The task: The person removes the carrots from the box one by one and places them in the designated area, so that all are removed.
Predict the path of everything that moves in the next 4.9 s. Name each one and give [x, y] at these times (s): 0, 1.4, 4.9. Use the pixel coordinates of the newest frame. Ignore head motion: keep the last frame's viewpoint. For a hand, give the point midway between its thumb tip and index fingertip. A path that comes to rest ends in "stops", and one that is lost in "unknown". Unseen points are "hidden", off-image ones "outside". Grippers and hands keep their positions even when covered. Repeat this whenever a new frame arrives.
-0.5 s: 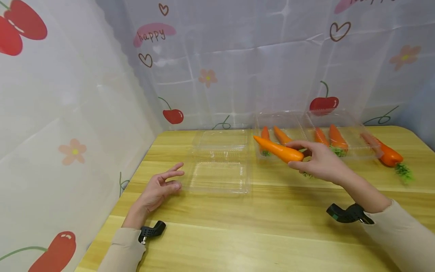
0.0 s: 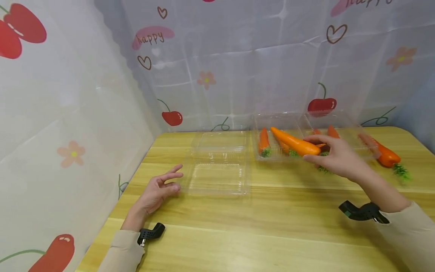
large orange toy carrot: [298, 144] [370, 127] [394, 148]
right hand: [304, 149] [379, 130] [401, 146]

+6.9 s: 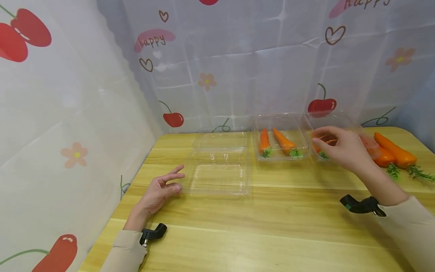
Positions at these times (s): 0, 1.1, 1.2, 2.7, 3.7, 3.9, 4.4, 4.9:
empty clear plastic clamshell box: [220, 166] [220, 166] [220, 166] [204, 166] [179, 166] [175, 166] [169, 165] [168, 164]
left hand: [183, 182] [184, 182] [184, 182] [170, 179] [145, 173] [142, 173] [134, 173] [130, 172]
right hand: [314, 138] [260, 172] [257, 172] [232, 173] [203, 172] [198, 171] [191, 171] [188, 171]

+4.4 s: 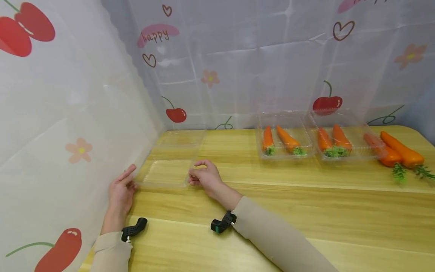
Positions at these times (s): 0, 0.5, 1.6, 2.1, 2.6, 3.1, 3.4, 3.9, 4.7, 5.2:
left hand: [137, 169] [133, 169] [130, 169] [126, 168] [126, 166] [146, 158] [168, 156] [217, 161] [255, 168] [256, 165]
right hand: [193, 168] [190, 168] [200, 165] [216, 170] [237, 175] [264, 172] [274, 170] [279, 164] [277, 158] [276, 159]

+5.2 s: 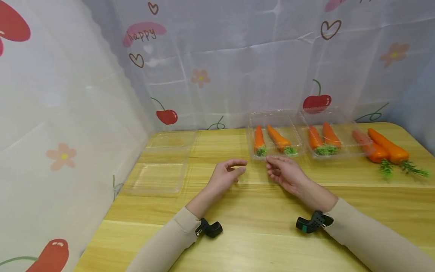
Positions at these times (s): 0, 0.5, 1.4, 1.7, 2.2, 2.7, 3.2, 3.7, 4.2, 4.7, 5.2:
clear plastic clamshell box with two carrots: [275, 138] [269, 141] [263, 149] [262, 152] [260, 155] [261, 156] [259, 157] stops
orange toy carrot with dark green leaves: [279, 139] [274, 141] [266, 149] [265, 150] [261, 151] [260, 152] [257, 153] [253, 154] stops
left hand: [249, 166] [250, 160] [241, 152] [236, 151] [228, 151] [226, 158] [225, 165] [225, 171] stops
right hand: [268, 159] [268, 164] [269, 176] [273, 177] [284, 176] [295, 173] [297, 169] [294, 163] [298, 166] [298, 170] [296, 179]

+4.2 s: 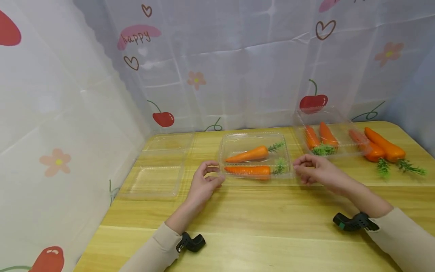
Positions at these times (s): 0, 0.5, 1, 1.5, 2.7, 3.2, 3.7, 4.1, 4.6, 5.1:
right hand: [296, 167] [295, 170] [294, 180] [294, 179] [293, 175] [292, 174] [297, 167] [298, 159] [295, 144] [293, 126]

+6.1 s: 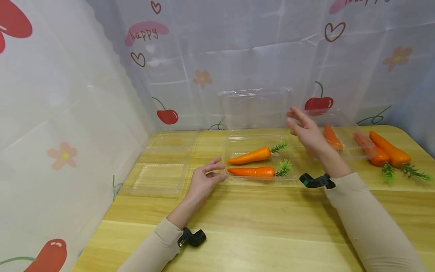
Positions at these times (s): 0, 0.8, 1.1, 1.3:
right hand: [290, 113] [285, 121] [283, 126] unknown

